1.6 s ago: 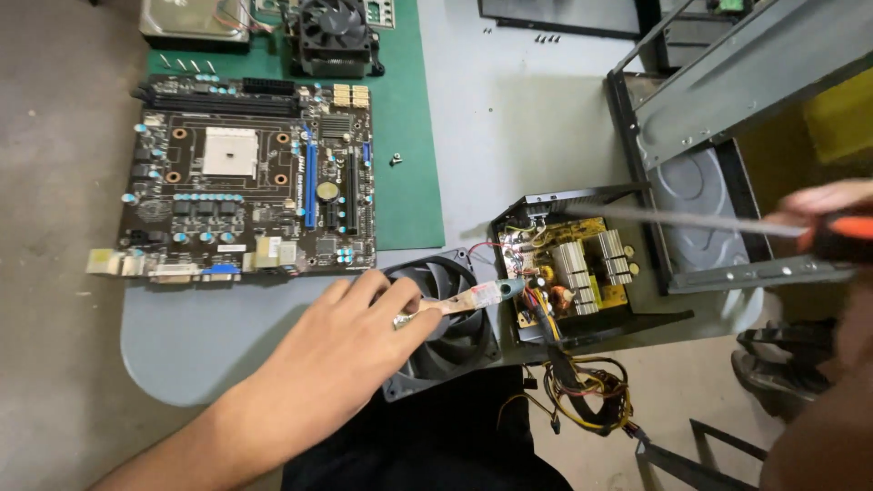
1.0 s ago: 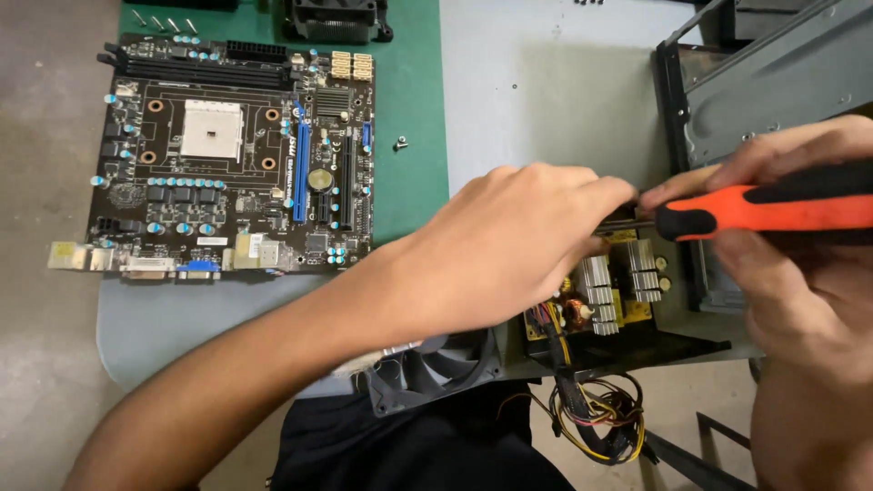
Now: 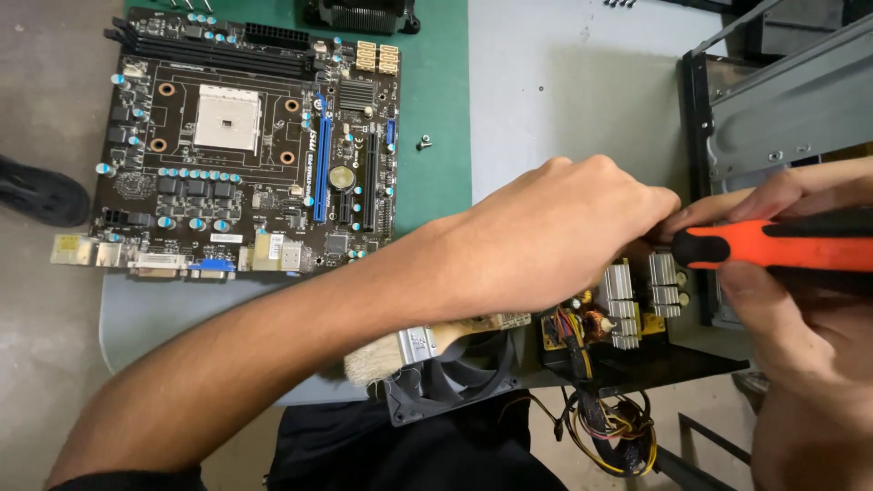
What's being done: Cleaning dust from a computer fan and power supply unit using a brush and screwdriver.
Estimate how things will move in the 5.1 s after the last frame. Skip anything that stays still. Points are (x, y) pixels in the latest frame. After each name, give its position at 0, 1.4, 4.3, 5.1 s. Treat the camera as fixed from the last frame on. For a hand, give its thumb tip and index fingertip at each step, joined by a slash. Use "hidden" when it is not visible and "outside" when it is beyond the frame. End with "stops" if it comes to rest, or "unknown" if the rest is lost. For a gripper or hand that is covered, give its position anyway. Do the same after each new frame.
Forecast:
large orange and black screwdriver: (730, 245) (721, 218) (663, 166) (746, 202)
left hand: (567, 220)/(620, 248) (717, 271)/(697, 231) (665, 246)/(677, 192) (735, 266)/(700, 219)
right hand: (726, 251)/(737, 217) (752, 217)/(796, 165) (676, 150)/(686, 110) (813, 176)/outside

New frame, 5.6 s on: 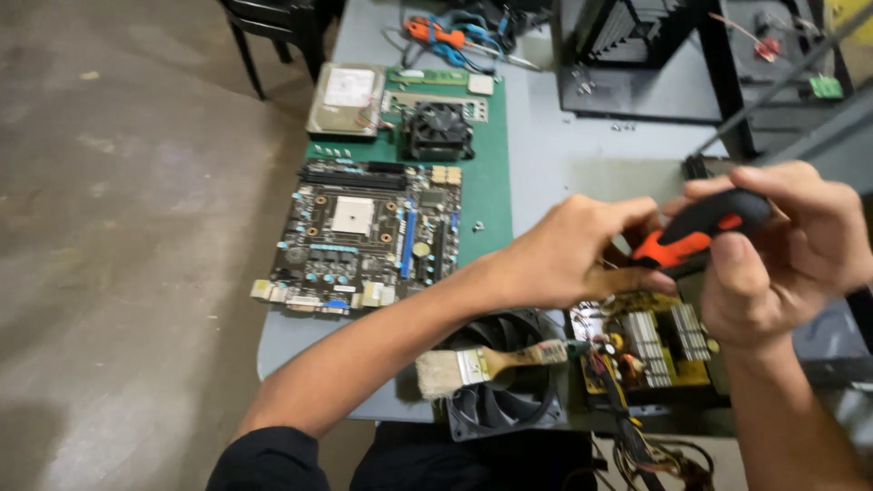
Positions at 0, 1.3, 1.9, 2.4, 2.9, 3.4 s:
large orange and black screwdriver: (668, 250) (677, 254) (695, 248) (705, 261) (691, 278) (652, 279)
left hand: (674, 293)/(651, 252) (687, 295)/(647, 246) (676, 267)/(690, 252) (680, 282)/(682, 259) (690, 313)/(684, 260) (685, 313)/(628, 267)
right hand: (732, 228)/(747, 182) (745, 240)/(744, 206) (738, 231)/(751, 197) (750, 258)/(762, 207) (720, 415)/(748, 375) (670, 402)/(653, 397)

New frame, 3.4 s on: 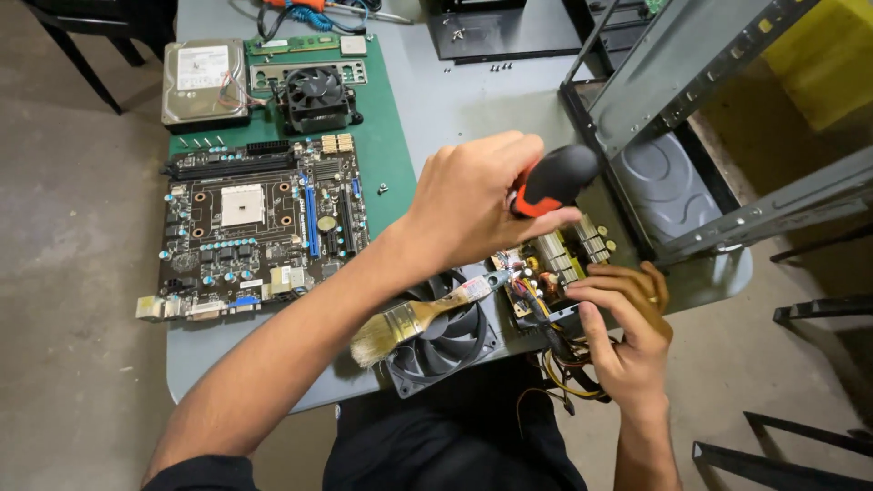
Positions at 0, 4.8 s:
large orange and black screwdriver: (543, 188) (526, 161)
left hand: (577, 212)/(520, 182) (576, 177)/(530, 199)
right hand: (584, 299)/(570, 299) (677, 177)/(757, 177)

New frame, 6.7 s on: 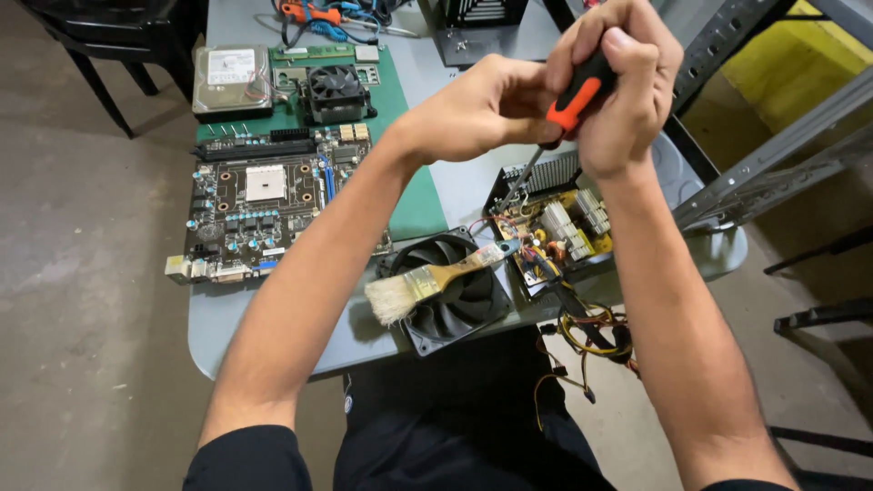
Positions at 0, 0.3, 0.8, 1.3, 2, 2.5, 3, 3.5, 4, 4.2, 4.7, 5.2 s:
large orange and black screwdriver: (565, 116) (568, 103) (554, 105) (562, 100) (557, 102) (548, 100) (546, 103) (554, 102) (553, 102) (547, 108) (546, 111) (542, 106)
left hand: (563, 136)/(566, 119) (581, 134)/(563, 101) (572, 131)/(527, 115) (557, 108)/(510, 15) (567, 77)/(581, 12) (576, 128)/(583, 56) (570, 138)/(560, 115) (572, 139)/(562, 106) (580, 130)/(558, 83) (576, 135)/(580, 55) (550, 150)/(585, 75) (572, 146)/(564, 106)
right hand: (611, 26)/(585, 55) outside/(593, 27) (588, 5)/(571, 51) (605, 2)/(579, 47) outside/(604, 9) (576, 28)/outside (595, 48)/(595, 9) (596, 47)/(603, 24) (560, 44)/(599, 19) (585, 59)/(593, 13) (603, 66)/(613, 19) (586, 59)/(609, 11)

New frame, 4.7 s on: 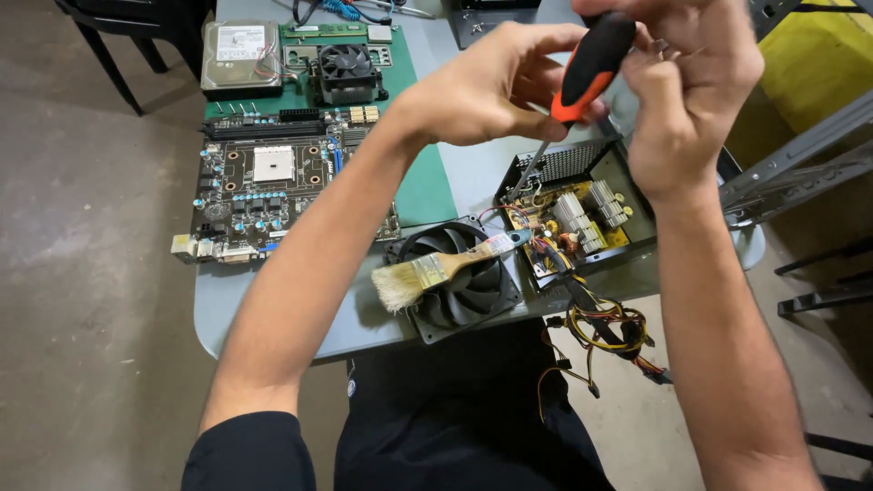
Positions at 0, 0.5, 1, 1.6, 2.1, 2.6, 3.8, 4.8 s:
large orange and black screwdriver: (570, 104) (565, 97) (564, 91) (532, 45) (528, 58) (522, 53) (516, 53) (528, 145)
left hand: (572, 145)/(614, 66) (595, 141)/(588, 99) (585, 128)/(586, 101) (555, 80)/(562, 39) (555, 94)/(551, 62) (547, 90)/(554, 44) (545, 91)/(540, 64) (506, 143)/(554, 153)
right hand: (636, 57)/(650, 5) (617, 48)/outside (629, 63)/(635, 29) (520, 202)/(514, 190) (517, 196)/(504, 204) (502, 195)/(504, 194) (501, 187)/(498, 179) (626, 261)/(651, 263)

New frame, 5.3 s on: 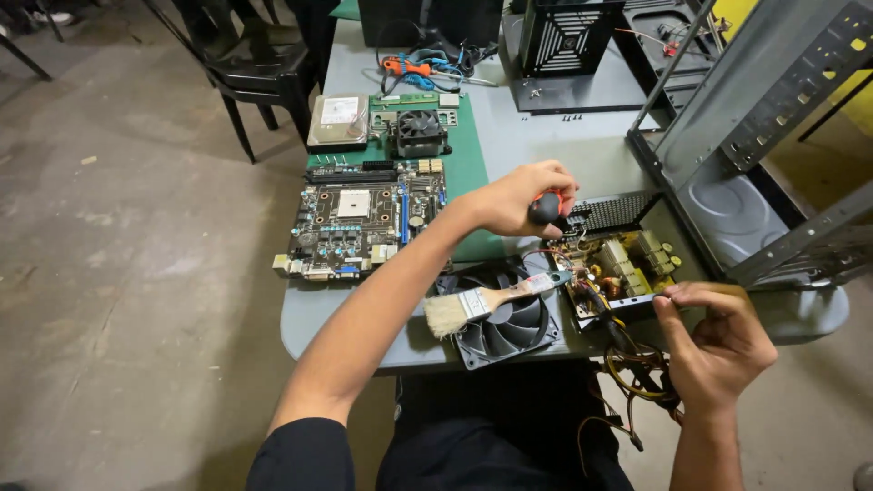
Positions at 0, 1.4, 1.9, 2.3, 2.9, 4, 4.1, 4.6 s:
large orange and black screwdriver: (551, 207) (538, 225) stops
left hand: (557, 238)/(564, 213) (569, 209)/(567, 203) (562, 205)/(571, 200) (563, 203)/(571, 199) (564, 203)/(571, 200) (565, 203)/(569, 202) (565, 203)/(570, 202) (557, 224)/(574, 191)
right hand: (661, 295)/(682, 298) (645, 295)/(656, 305) (635, 294)/(646, 303) (634, 292)/(645, 302) (634, 292)/(644, 302) (635, 291)/(644, 304) (634, 291)/(644, 303) (651, 230)/(655, 235)

